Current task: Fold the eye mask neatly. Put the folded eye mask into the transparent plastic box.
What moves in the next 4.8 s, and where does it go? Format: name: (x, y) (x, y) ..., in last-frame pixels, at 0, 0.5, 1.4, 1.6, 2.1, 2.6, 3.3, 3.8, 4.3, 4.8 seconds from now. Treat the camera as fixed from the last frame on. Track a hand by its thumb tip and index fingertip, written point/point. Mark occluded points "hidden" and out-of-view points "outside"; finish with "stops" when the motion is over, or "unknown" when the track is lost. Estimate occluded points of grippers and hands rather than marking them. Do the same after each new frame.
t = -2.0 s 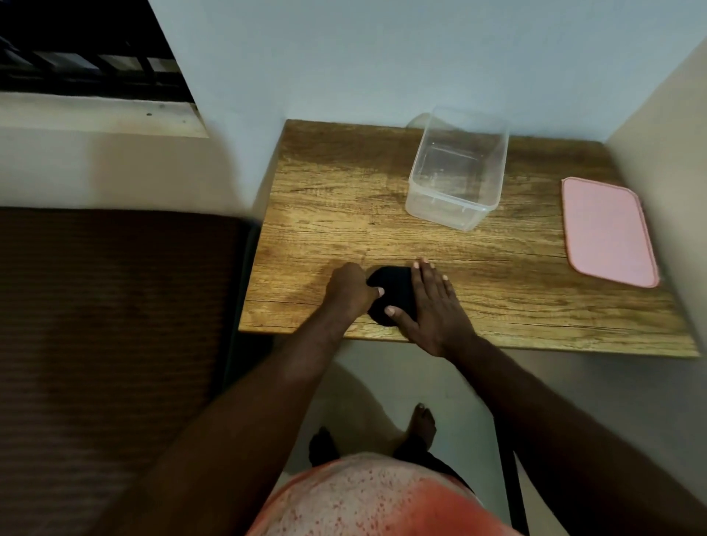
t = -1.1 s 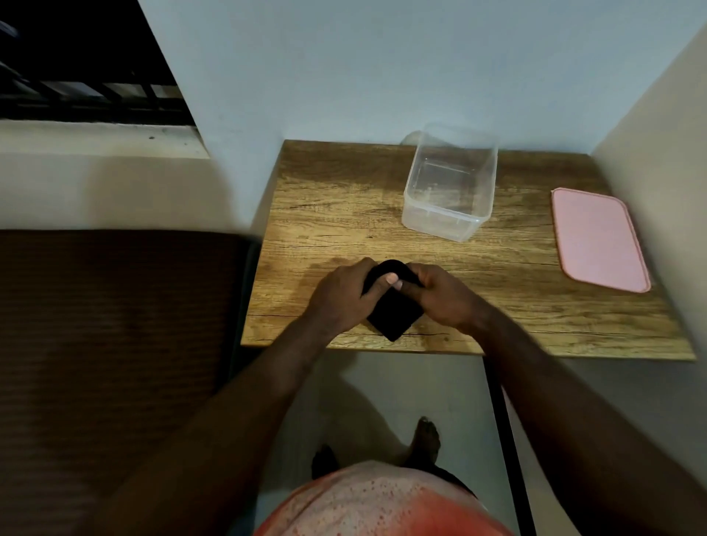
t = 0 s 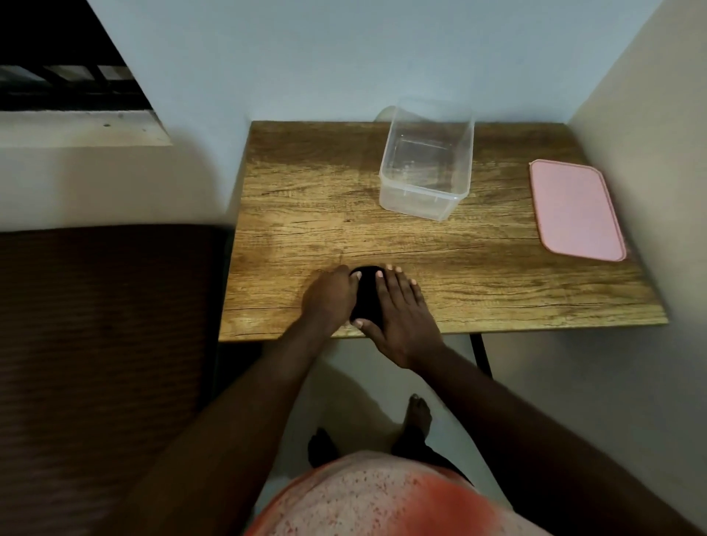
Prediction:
transparent plastic box: (426, 161) (426, 161) (426, 161) (426, 161) (426, 161) (426, 161) (423, 151) (391, 187) (355, 173) (359, 169)
left hand: (356, 267)/(348, 276) (364, 267)/(365, 270) (352, 295)/(346, 266) (352, 294)/(348, 259) (347, 289)/(338, 259) (340, 249)/(335, 235) (389, 182)/(382, 200) (317, 173)/(318, 177) (313, 190)/(282, 168) (317, 188)/(307, 190)
right hand: (358, 317)/(382, 274) (375, 280)/(373, 279) (356, 311)/(366, 267) (359, 303)/(375, 261) (369, 301)/(392, 263) (404, 268)/(418, 243) (397, 207)/(391, 197) (384, 217)/(388, 216) (394, 171)/(410, 166) (395, 181)/(397, 176)

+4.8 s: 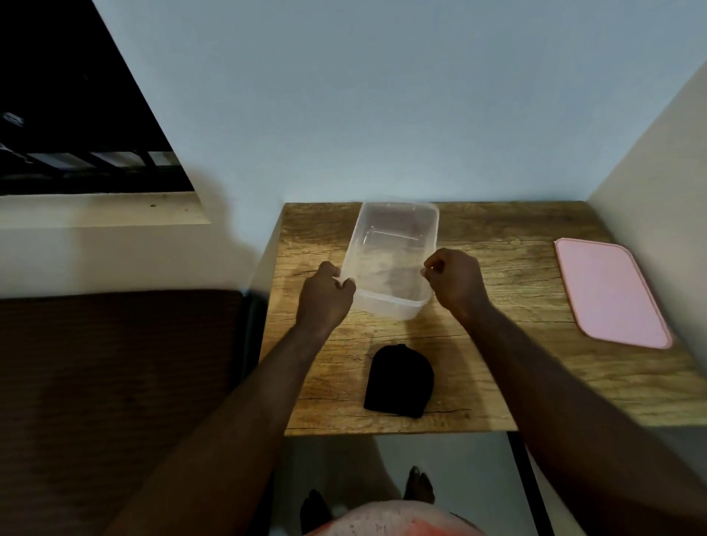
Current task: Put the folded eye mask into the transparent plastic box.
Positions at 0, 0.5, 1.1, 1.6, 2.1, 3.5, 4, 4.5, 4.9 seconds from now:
black eye mask: (399, 381) (399, 381) (399, 381) (399, 381) (399, 381) (401, 382) (370, 280) (364, 278) (374, 285)
transparent plastic box: (391, 259) (342, 227) (356, 235) (394, 265) (400, 274) (405, 272) stops
left hand: (350, 278)/(340, 277) (334, 268)/(330, 253) (320, 278)/(330, 275) (348, 294)/(356, 293) (353, 304)/(360, 303) (397, 362)/(392, 351) (354, 262)/(359, 250) (333, 267)/(326, 254) (331, 267)/(329, 257)
right hand: (426, 269)/(427, 264) (394, 285)/(395, 247) (397, 278)/(400, 237) (422, 296)/(428, 296) (429, 308)/(434, 307) (415, 370)/(408, 356) (390, 272)/(382, 252) (382, 270)/(369, 255) (390, 280)/(382, 271)

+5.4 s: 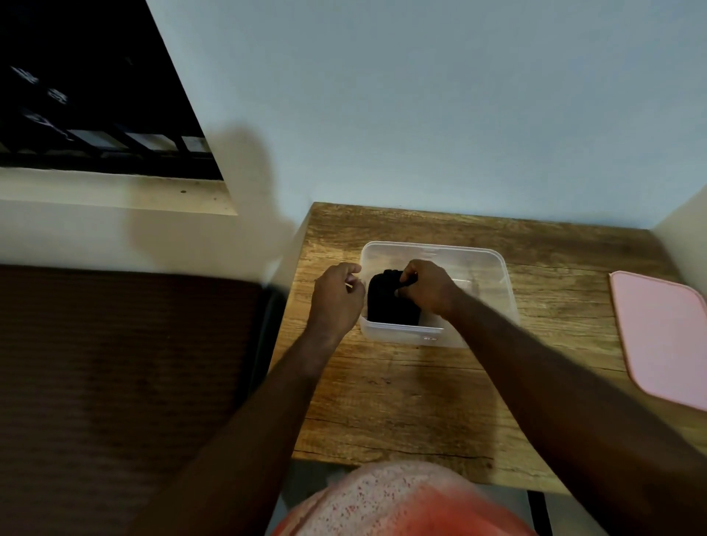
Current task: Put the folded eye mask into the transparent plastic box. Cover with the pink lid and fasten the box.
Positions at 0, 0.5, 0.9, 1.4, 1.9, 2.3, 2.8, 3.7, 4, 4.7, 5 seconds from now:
black eye mask: (391, 298) (385, 299) (376, 299) (377, 299) (388, 301) (400, 308) stops
pink lid: (666, 338) (666, 338) (666, 338) (666, 338) (666, 338) (666, 338) (668, 339) (622, 369) (628, 378) (652, 251) (580, 243)
left hand: (358, 279)/(358, 265) (357, 279)/(358, 265) (358, 279)/(359, 265) (360, 282)/(360, 268) (370, 270)/(363, 254) (533, 315)/(540, 302) (599, 426)/(606, 378) (589, 389)/(583, 373) (590, 400)/(604, 401) (572, 281)/(584, 265) (493, 253)/(525, 240)
right hand: (399, 297)/(403, 285) (394, 301)/(399, 273) (379, 321)/(373, 291) (370, 324)/(369, 287) (390, 304)/(391, 280) (560, 305)/(557, 304) (646, 394)/(661, 380) (676, 420)/(681, 416) (698, 445)/(705, 448) outside outside

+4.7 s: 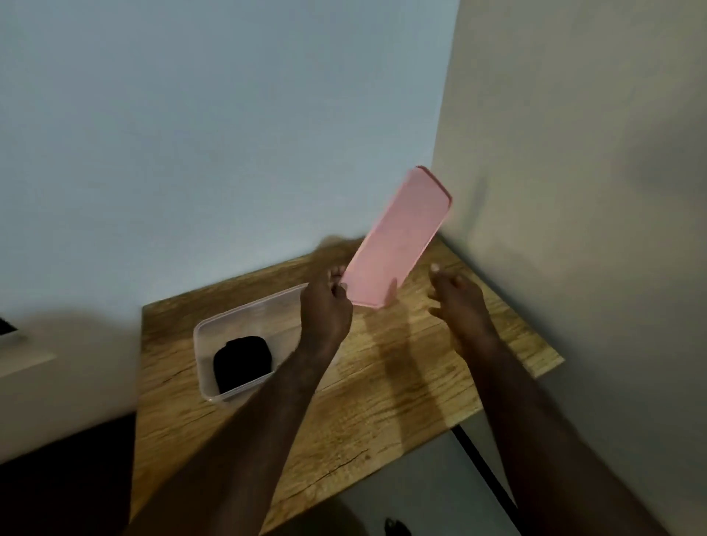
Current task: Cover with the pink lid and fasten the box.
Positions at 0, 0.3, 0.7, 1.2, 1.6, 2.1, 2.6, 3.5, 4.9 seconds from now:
transparent plastic box: (260, 343) (260, 343) (260, 343) (260, 343) (260, 343) (260, 343) (260, 343) (286, 386) (279, 390)
pink lid: (397, 239) (348, 254) (282, 312) (267, 320) (269, 316) (269, 335) (266, 335) (275, 337) (264, 330)
left hand: (340, 285)/(344, 270) (267, 292)/(284, 274) (208, 349)/(179, 327) (191, 358)/(189, 345) (194, 347)/(189, 336) (187, 364)/(184, 352) (183, 359)/(178, 349) (237, 391)/(231, 396) (243, 392)/(242, 407)
right hand: (434, 263)/(430, 271) (424, 233)/(397, 236) (344, 307)/(340, 308) (330, 300)/(327, 308) (330, 300)/(329, 308) (328, 319)/(335, 318) (325, 321)/(335, 316) (316, 333)/(320, 351) (316, 334)/(326, 354)

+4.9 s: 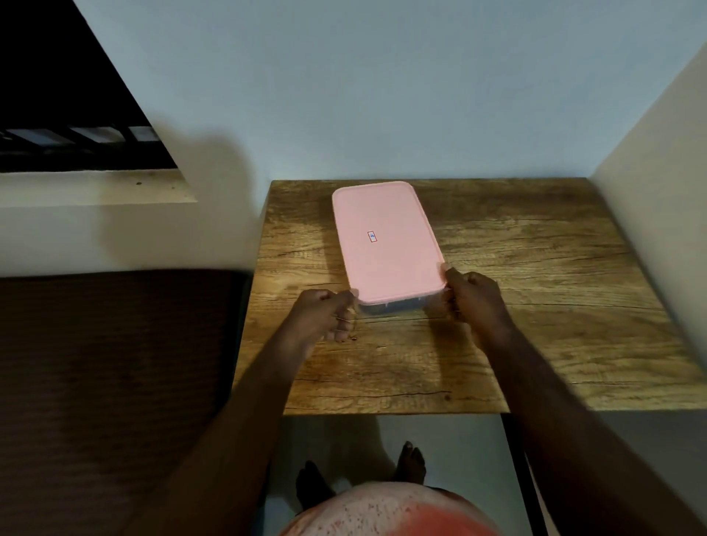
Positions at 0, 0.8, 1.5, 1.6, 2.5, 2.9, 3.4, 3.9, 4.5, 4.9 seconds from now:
transparent plastic box: (394, 305) (341, 264) (420, 321) (417, 322) (343, 299) (391, 325) (424, 324) (349, 284) (346, 282) (372, 323)
pink lid: (387, 242) (382, 237) (417, 270) (419, 270) (406, 267) (409, 261) (404, 260) (394, 260) (390, 259) (376, 272)
left hand: (358, 292)/(352, 305) (380, 288)/(382, 305) (369, 290)/(361, 313) (373, 294)/(366, 316) (375, 305)/(377, 332) (345, 277)/(336, 308) (391, 306)/(391, 324) (395, 308)/(401, 334) (398, 307)/(406, 331) (384, 333)/(385, 353)
right hand: (444, 266)/(443, 289) (386, 294)/(372, 313) (490, 272)/(474, 294) (465, 284)/(446, 306) (389, 316)/(387, 342) (436, 309)/(444, 315) (470, 268)/(474, 275) (413, 306)/(400, 339) (413, 307)/(399, 339) (451, 286)/(444, 316)

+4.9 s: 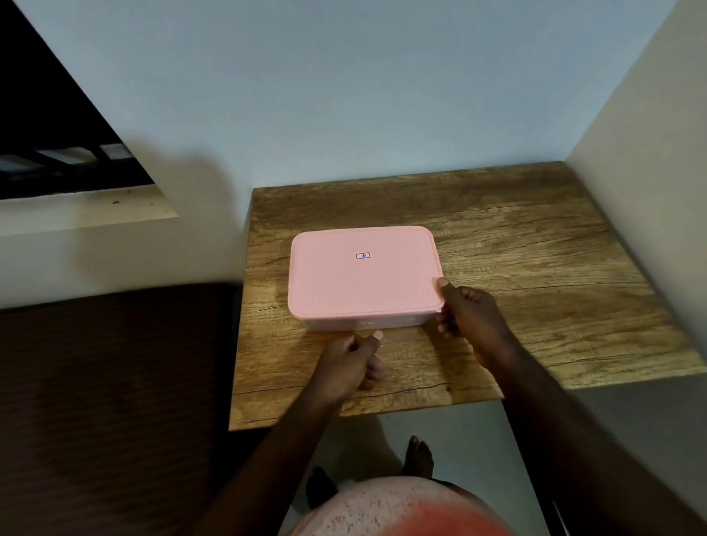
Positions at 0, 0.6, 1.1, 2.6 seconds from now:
transparent plastic box: (366, 323) (370, 311) (358, 298) (303, 214)
pink lid: (366, 272) (362, 261) (357, 248) (302, 174)
left hand: (379, 332)/(381, 352) (320, 299)/(313, 280) (339, 298)/(331, 260) (262, 221)/(274, 178)
right hand: (441, 279)/(437, 309) (443, 262)/(456, 265) (372, 289)/(374, 246) (318, 214)/(321, 173)

